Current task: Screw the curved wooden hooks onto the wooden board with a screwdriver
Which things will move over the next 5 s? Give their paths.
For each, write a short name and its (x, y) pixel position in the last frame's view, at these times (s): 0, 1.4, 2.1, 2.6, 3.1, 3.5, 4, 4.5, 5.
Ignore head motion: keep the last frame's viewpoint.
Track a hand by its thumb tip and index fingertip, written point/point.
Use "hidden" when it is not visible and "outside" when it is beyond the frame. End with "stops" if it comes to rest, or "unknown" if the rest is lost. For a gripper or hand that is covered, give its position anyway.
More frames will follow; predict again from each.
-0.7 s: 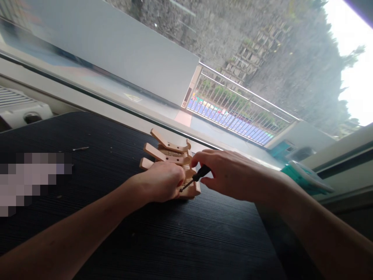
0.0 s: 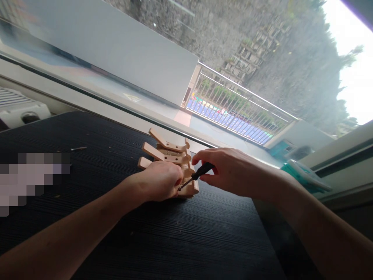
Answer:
left hand: (176, 190)/(174, 193) (170, 208)/(183, 193) (176, 209)/(191, 192) (174, 204)/(186, 186) (178, 193)/(189, 185) (181, 190)/(189, 186) (179, 193)/(189, 186) stops
right hand: (202, 176)/(192, 169) (198, 169)/(196, 174) (200, 167)/(199, 172) (204, 172)/(196, 177) (201, 166)/(196, 172) (200, 169)/(198, 173) (201, 170)/(195, 170) (198, 170)/(200, 175) (198, 172)/(195, 179)

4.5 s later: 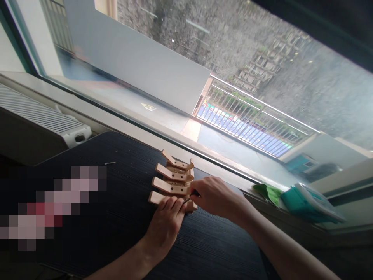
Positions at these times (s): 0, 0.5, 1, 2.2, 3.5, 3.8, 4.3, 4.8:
right hand: (195, 194)/(196, 198) (194, 197)/(192, 202) (194, 198)/(189, 199) (194, 193)/(192, 198) (193, 197)/(193, 201) (195, 197)/(192, 198) (193, 198)/(193, 204) (197, 197)/(193, 200)

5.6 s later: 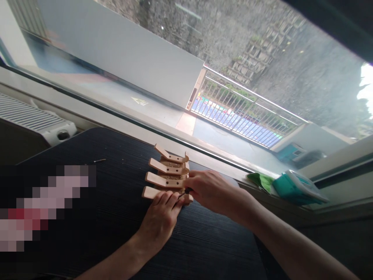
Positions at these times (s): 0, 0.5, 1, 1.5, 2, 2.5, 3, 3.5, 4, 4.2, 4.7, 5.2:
small black-handled screwdriver: (186, 191) (186, 187) (188, 189) (191, 187) (190, 178) (189, 173) (185, 175) (187, 176) stops
left hand: (177, 207)/(186, 198) (178, 207)/(186, 198) (177, 209)/(185, 198) (176, 208)/(187, 198) (175, 196)/(186, 194) (170, 154)/(174, 154) (170, 180)/(173, 177) (170, 188)/(173, 186) (174, 202)/(180, 194) (175, 207)/(180, 195) (180, 208)/(180, 194) (179, 207)/(181, 195)
right hand: (191, 190)/(188, 193) (190, 187)/(189, 190) (190, 188)/(189, 193) (193, 188)/(187, 181) (190, 176)/(186, 168) (193, 166)/(183, 156) (189, 171)/(182, 160) (190, 171)/(185, 161) (190, 171)/(186, 166) (189, 170)/(186, 166) (192, 172)/(189, 165) (190, 172)/(189, 170)

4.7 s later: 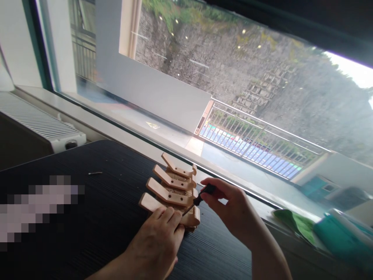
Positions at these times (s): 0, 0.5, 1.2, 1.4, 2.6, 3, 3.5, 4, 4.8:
right hand: (203, 195)/(199, 185) (199, 195)/(199, 192) (200, 192)/(199, 198) (198, 195)/(197, 199) (201, 191)/(201, 195) (202, 193)/(199, 194) (200, 192)/(198, 189) (199, 190)/(200, 194) (200, 190)/(199, 193)

